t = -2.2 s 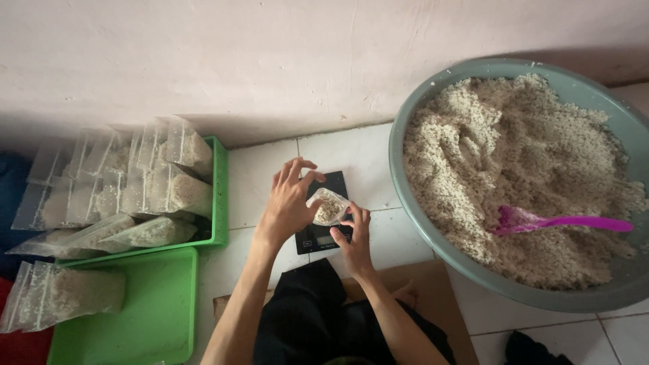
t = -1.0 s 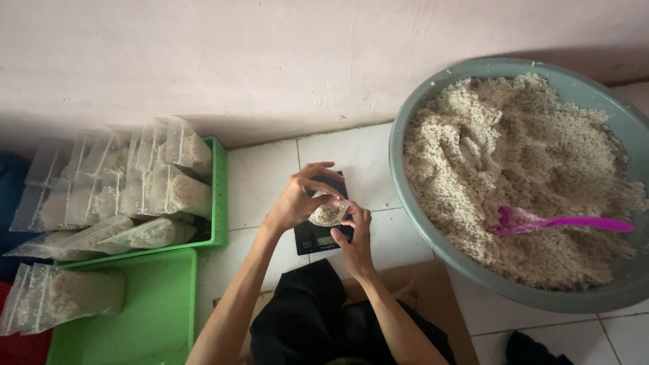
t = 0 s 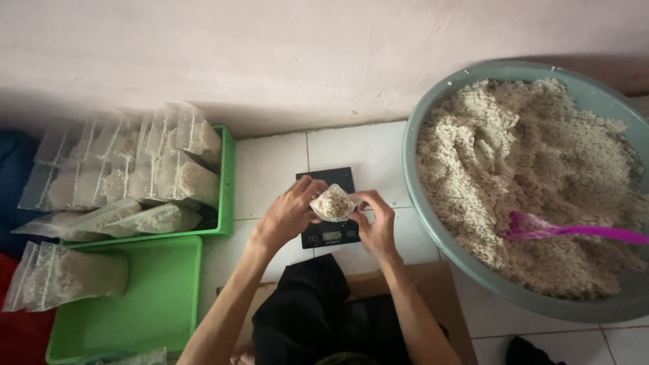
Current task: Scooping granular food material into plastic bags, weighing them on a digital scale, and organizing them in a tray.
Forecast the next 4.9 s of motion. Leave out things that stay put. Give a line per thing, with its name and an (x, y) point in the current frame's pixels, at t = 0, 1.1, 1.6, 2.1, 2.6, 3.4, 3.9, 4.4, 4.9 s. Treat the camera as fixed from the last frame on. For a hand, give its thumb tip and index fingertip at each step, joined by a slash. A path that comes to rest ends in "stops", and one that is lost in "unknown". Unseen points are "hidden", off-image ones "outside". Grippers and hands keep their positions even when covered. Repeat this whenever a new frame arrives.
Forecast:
clear zip pouch filled with grains: (333, 204) (336, 208) (339, 209) (344, 206) (349, 209) (335, 207) (334, 204) (331, 202) (194, 243)
left hand: (314, 220)/(323, 186) (321, 210)/(324, 196) (328, 207)/(330, 198) (330, 200)/(333, 197) (343, 202)/(344, 197) (310, 203)/(318, 190) (336, 238)/(324, 194) (344, 222)/(329, 204) (222, 248)/(199, 234)
right hand: (343, 210)/(349, 197) (345, 198)/(348, 205) (343, 201)/(349, 207) (354, 199)/(356, 202) (351, 200)/(353, 202) (345, 198)/(352, 196) (365, 201)/(354, 191) (375, 195)/(363, 190) (360, 200)/(353, 200)

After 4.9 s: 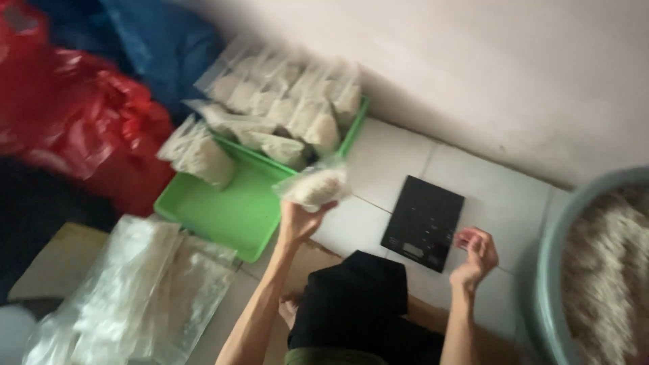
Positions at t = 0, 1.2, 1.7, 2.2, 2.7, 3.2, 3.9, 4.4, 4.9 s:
clear zip pouch filled with grains: (315, 187) (217, 166) (214, 167) (225, 171) stops
clear plastic zip pouch: hidden hidden hidden hidden hidden hidden (322, 186) (422, 229) (434, 222)
left hand: (341, 204)/(328, 182) (236, 179)/(203, 179) (233, 177)/(203, 183) (235, 190)/(202, 193) (161, 259)/(125, 240) (117, 307)/(54, 280) (299, 225)/(301, 159) (385, 243)/(436, 207) (409, 241)/(477, 194)
right hand: (480, 233)/(467, 229) (453, 236)/(447, 237) (447, 237)/(444, 235) (447, 236)/(444, 232) (454, 241)/(450, 235) (453, 245)/(449, 239) (422, 254)/(444, 227) (412, 271)/(452, 212) (409, 254)/(453, 214)

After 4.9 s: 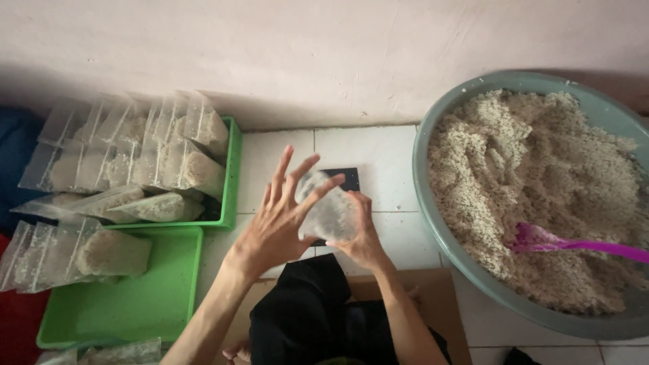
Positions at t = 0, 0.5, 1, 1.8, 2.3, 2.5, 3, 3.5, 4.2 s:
clear plastic zip pouch: (327, 208) (339, 198) (375, 193) (494, 122) (544, 123) (544, 122) (553, 136) (552, 146) (553, 133)
magenta plastic scoop: (571, 244) (571, 244) (571, 244) (561, 233) (531, 223) (545, 222) outside (629, 146) outside
left hand: (310, 237)/(338, 173) (354, 240)/(336, 168) (391, 227)/(380, 165) (518, 162)/(484, 90) (552, 159)/(530, 100) (551, 164)/(532, 102) (554, 173)/(543, 114) (543, 174)/(545, 124) (550, 163)/(539, 110)
right hand: (325, 243)/(344, 191) (319, 254)/(345, 195) (476, 212)/(486, 192) (596, 235)/(601, 249) (557, 224)/(562, 234) (572, 225)/(573, 235) outside outside outside

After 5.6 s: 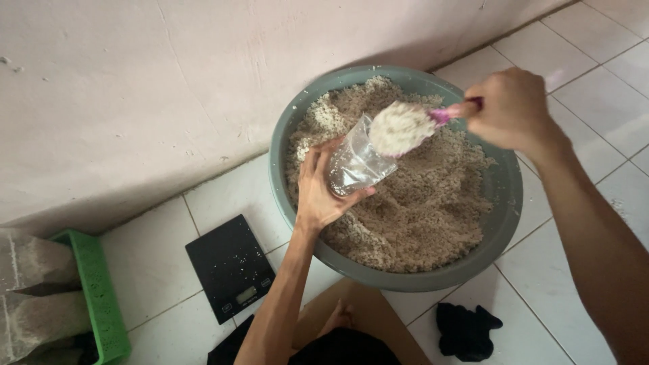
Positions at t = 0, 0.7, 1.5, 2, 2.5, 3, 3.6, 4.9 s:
magenta plastic scoop: (434, 118) (453, 102) (440, 119) (435, 131) (443, 105) (381, 143) (475, 122) (467, 154)
left hand: (377, 193)/(343, 138) (373, 185)/(337, 138) (368, 181)/(331, 135) (369, 180)/(332, 137) (369, 183)/(334, 140) (371, 188)/(335, 141) stops
right hand: (463, 99)/(481, 124) (480, 87)/(513, 107) (448, 119)/(460, 125) (450, 127)/(466, 141) (463, 95)/(481, 114) (390, 141)/(415, 130) (496, 136)/(505, 118) (488, 147)/(502, 165)

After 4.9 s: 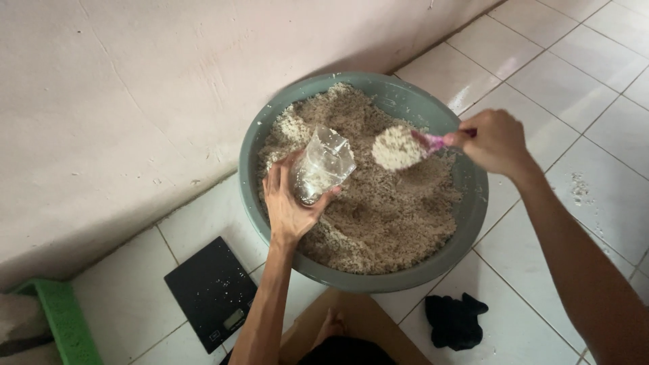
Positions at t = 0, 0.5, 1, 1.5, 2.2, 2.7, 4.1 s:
clear plastic zip pouch: (322, 165) (323, 168) (314, 175) (324, 166) stops
magenta plastic scoop: (430, 143) (363, 133) (325, 156) (388, 120) (394, 164) (412, 192) (352, 140)
right hand: (448, 134)/(464, 149) (380, 119)/(403, 127) (346, 144)/(350, 135) (420, 108)/(434, 102) (420, 156)/(434, 139) (432, 191)/(440, 186) (381, 121)/(396, 124)

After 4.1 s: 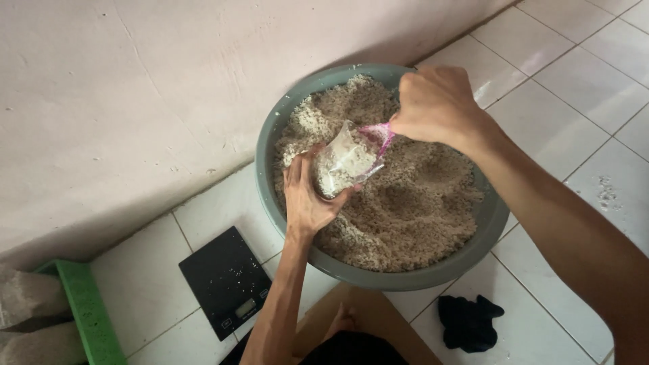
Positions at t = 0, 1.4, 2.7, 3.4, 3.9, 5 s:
clear plastic zip pouch: (345, 160) (342, 159) (309, 109) (320, 109) (324, 127) (388, 123)
magenta plastic scoop: (377, 136) (434, 120) (397, 163) (398, 163) hidden (454, 147)
left hand: (360, 188)/(323, 146) (359, 188)/(320, 147) (341, 130)/(290, 90) (345, 132)/(297, 99) (347, 147)/(306, 120) (390, 146)/(368, 138)
right hand: (408, 119)/(424, 122) (458, 116)/(477, 119) (419, 154)/(420, 166) (418, 153)/(420, 164) (399, 154)/(400, 142) (385, 129)/(419, 112)

